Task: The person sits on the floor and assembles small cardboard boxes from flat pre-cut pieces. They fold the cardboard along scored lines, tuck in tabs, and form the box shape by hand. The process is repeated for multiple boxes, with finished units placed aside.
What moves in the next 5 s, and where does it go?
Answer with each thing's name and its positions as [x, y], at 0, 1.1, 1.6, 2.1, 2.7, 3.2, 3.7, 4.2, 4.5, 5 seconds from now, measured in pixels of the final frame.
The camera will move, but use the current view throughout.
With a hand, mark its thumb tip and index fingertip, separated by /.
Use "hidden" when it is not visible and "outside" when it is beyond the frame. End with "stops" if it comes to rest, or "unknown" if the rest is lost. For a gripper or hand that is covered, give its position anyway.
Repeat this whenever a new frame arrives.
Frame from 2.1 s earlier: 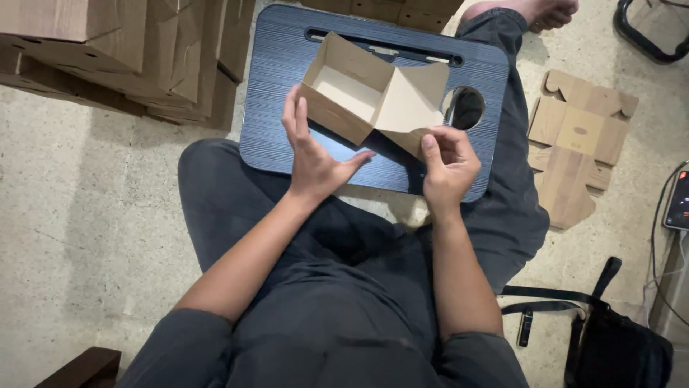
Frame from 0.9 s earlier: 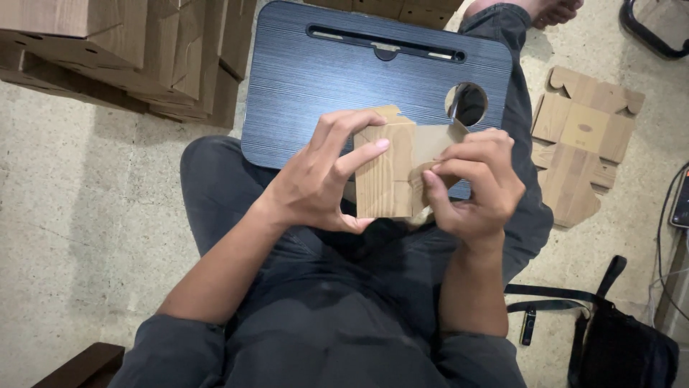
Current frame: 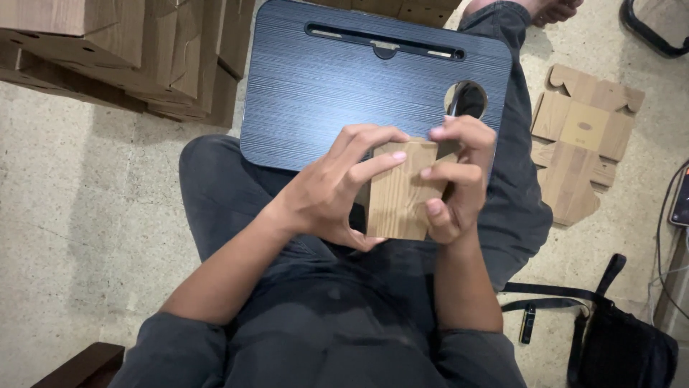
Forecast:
small wood-grain cardboard box: [404, 189] [373, 144] [371, 149] [381, 147] [384, 149] [383, 149] [388, 152] [383, 152] stops
left hand: [389, 235]/[406, 153] [378, 167]/[332, 81] [359, 158]/[339, 94] [367, 157]/[345, 93] [369, 155]/[351, 97] [347, 145]/[350, 113] [364, 144]/[370, 108] [375, 165]/[356, 97] [367, 165]/[355, 96] [365, 169]/[354, 99]
right hand: [429, 205]/[425, 174] [384, 171]/[426, 105] [406, 169]/[377, 158] [397, 157]/[391, 154] [395, 166]/[392, 157] [422, 226]/[437, 131] [404, 211]/[441, 125] [409, 170]/[416, 105] [407, 167]/[417, 107] [410, 168]/[422, 106]

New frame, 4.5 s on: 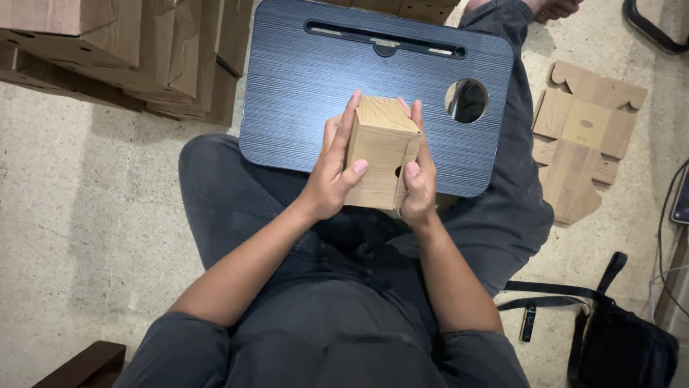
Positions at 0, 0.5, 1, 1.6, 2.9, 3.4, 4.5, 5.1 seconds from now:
small wood-grain cardboard box: [381, 152] [384, 153] [386, 155] [373, 153] [87, 167] [114, 146] [174, 119] [174, 119]
left hand: [368, 164]/[356, 94] [366, 168]/[354, 97] [371, 171]/[358, 98] [358, 174]/[338, 103] [146, 178]/[83, 170] [165, 162]/[105, 152] [175, 159]/[114, 151] [352, 133]/[350, 116]
right hand: [408, 166]/[418, 104] [411, 167]/[424, 104] [415, 170]/[426, 105] [382, 192]/[399, 107] [302, 188]/[301, 154] [314, 182]/[310, 147] [325, 180]/[323, 141] [407, 127]/[402, 110]

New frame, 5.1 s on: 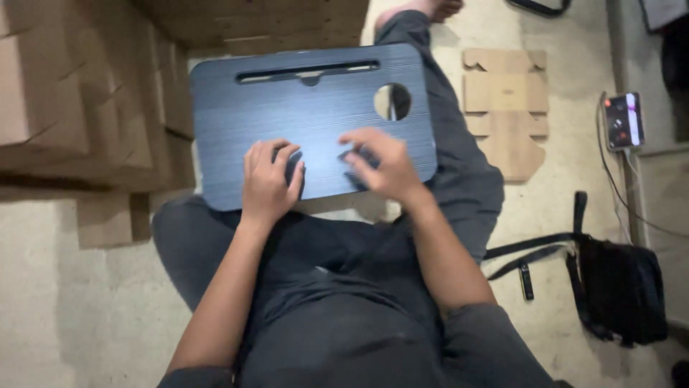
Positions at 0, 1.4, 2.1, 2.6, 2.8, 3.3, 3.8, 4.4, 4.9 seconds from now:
flat pre-cut cardboard box blank: [507, 106] [534, 143] [531, 126] [633, 71] [501, 73] [349, 121] [339, 118] [329, 117] [326, 117]
left hand: [300, 161]/[296, 146] [350, 147]/[345, 128] [347, 145]/[341, 127] [339, 139]/[337, 123] [331, 134]/[316, 108] [246, 139]/[242, 104] [355, 144]/[334, 101] [371, 134]/[349, 96] [378, 139]/[371, 100]
right hand: [347, 154]/[340, 139] [493, 126]/[508, 126] [550, 127]/[542, 125] [661, 151]/[682, 151] [507, 140]/[512, 128] [451, 135]/[460, 130] [424, 143]/[432, 113] [369, 156]/[376, 124] [367, 150]/[379, 120]

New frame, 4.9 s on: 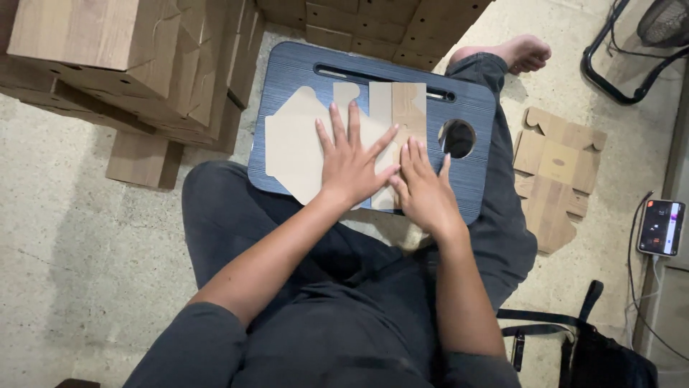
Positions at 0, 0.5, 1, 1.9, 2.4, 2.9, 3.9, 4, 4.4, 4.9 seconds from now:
flat pre-cut cardboard box blank: [350, 143] [350, 144] [350, 145] [350, 145] [351, 145] [349, 145] [409, 150] [389, 145] [359, 141] [354, 141]
left hand: [401, 167]/[396, 126] [394, 169]/[393, 127] [401, 167]/[395, 127] [399, 167]/[394, 127] [400, 166]/[395, 128] [398, 168]/[395, 127] [390, 183]/[383, 149] [394, 178]/[389, 149] [313, 126]/[317, 116] [303, 93]/[374, 105]
right hand: [388, 177]/[402, 146] [382, 130]/[402, 93] [388, 214]/[407, 171] [388, 181]/[406, 143] [387, 159]/[403, 126] [381, 180]/[405, 148] [506, 163]/[491, 141] [519, 162]/[458, 132] [379, 194]/[390, 147] [384, 190]/[389, 149]

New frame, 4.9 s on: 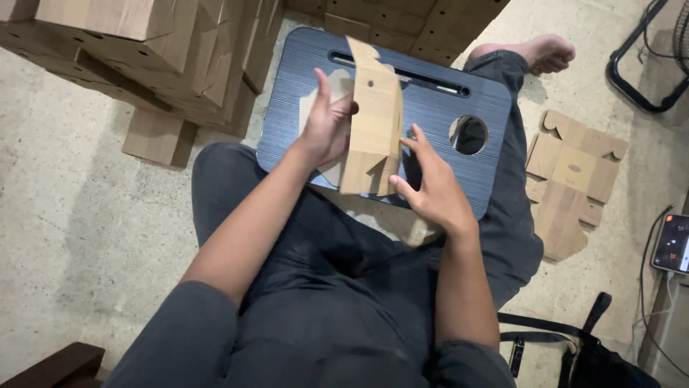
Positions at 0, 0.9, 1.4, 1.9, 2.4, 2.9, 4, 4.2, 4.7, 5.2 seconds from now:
flat pre-cut cardboard box blank: [366, 127] [364, 126] [372, 132] [372, 130] [371, 131] [372, 131] [395, 133] [396, 137] [381, 135] [395, 137]
left hand: [318, 75]/[388, 92] [327, 79]/[341, 86] [380, 164]/[374, 120] [382, 161]/[376, 120] [382, 162]/[377, 119] [383, 161]/[375, 117] [435, 180]/[433, 156] [373, 137]/[356, 110] [309, 86]/[311, 91] [388, 154]/[384, 120]
right hand: [392, 178]/[400, 137] [352, 194]/[372, 134] [374, 176]/[388, 138] [375, 143]/[402, 109] [370, 185]/[398, 148] [373, 183]/[395, 149] [451, 140]/[438, 138] [444, 152]/[458, 147] [415, 154]/[458, 134] [417, 155]/[444, 125]

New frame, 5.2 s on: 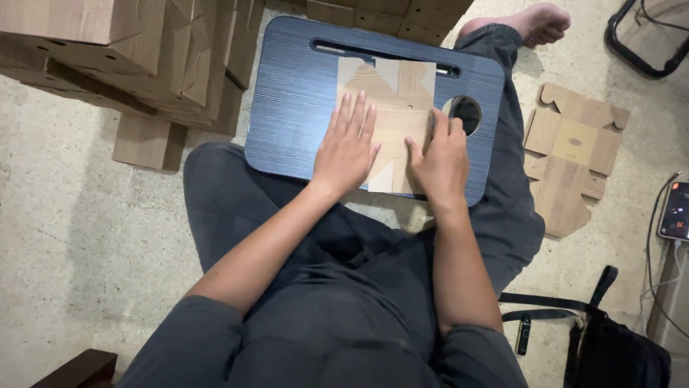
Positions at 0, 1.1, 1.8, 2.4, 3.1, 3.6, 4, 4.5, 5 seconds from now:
flat pre-cut cardboard box blank: [385, 125] [385, 120] [387, 119] [385, 122] [366, 120] [346, 113] stops
left hand: [380, 143]/[373, 108] [374, 180]/[367, 140] [374, 160]/[369, 119] [373, 177]/[356, 126] [308, 149]/[297, 116] [398, 158]/[408, 125] [391, 161]/[402, 131] [389, 172]/[403, 150] [391, 176]/[402, 152]
right hand: [409, 142]/[435, 109] [375, 151]/[383, 114] [376, 152]/[384, 114] [377, 175]/[407, 108] [450, 143]/[458, 98] [446, 158]/[433, 113] [412, 152]/[425, 136] [417, 154]/[452, 105] [408, 149]/[440, 103]

